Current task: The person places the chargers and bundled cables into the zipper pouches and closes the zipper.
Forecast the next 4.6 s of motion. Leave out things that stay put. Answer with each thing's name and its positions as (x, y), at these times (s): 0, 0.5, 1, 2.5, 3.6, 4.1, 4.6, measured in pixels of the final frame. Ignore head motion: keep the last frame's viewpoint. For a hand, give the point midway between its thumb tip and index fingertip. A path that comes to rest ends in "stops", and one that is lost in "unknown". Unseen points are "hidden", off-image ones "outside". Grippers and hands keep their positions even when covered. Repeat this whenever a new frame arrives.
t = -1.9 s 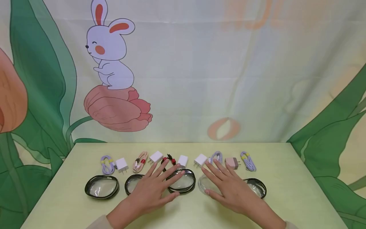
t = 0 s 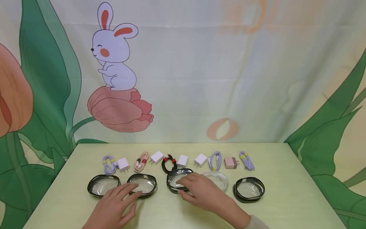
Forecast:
left hand: (140, 190) (132, 187) (124, 187) (109, 183) (109, 186) (109, 186) (112, 182)
right hand: (174, 179) (166, 179) (160, 180) (134, 177) (123, 165) (122, 162) (117, 158)

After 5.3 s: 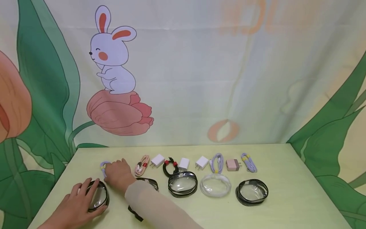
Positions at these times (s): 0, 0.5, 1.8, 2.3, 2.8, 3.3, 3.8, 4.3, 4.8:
black-rimmed clear zipper pouch: (96, 197) (97, 197) (104, 194) (106, 192) (106, 191) stops
bundled lavender cable with yellow tie: (106, 168) (106, 170) (112, 162) (115, 167) (115, 178) (112, 183) (111, 184) (112, 188) (113, 191)
left hand: (109, 185) (110, 184) (113, 178) stops
right hand: (112, 169) (116, 168) (118, 157) (120, 161) (121, 172) (120, 177) (119, 177) (116, 174) (119, 181)

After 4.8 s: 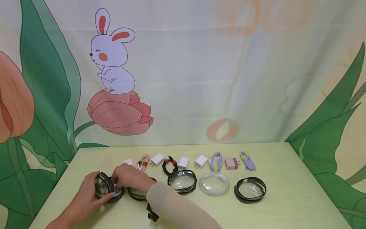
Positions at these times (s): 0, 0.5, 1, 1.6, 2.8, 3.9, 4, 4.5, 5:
white wall charger: (128, 162) (128, 162) (128, 162) (124, 166) (124, 163) (119, 170) (117, 173) (112, 184) (111, 186)
right hand: (119, 179) (120, 168) (131, 157) (124, 160) (126, 158) (121, 166) (119, 167) (115, 180) (117, 182)

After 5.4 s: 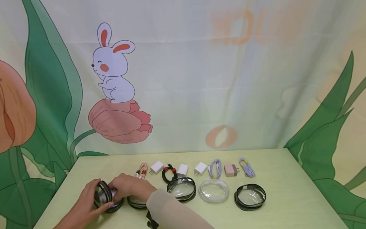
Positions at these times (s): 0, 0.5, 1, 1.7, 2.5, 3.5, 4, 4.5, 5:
left hand: (112, 182) (112, 186) (112, 191) (113, 188) (117, 192) (110, 190) (115, 192) (112, 193) (112, 194)
right hand: (117, 190) (119, 179) (125, 176) (127, 177) (125, 179) (125, 178) (122, 181) stops

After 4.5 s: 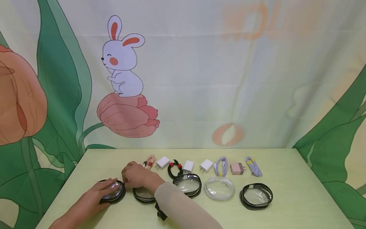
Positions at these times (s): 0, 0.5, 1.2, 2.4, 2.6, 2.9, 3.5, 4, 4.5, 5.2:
right hand: (128, 176) (127, 176) (127, 177) (129, 179) (129, 180) (127, 178) (126, 177) (127, 181) (124, 185) (125, 178)

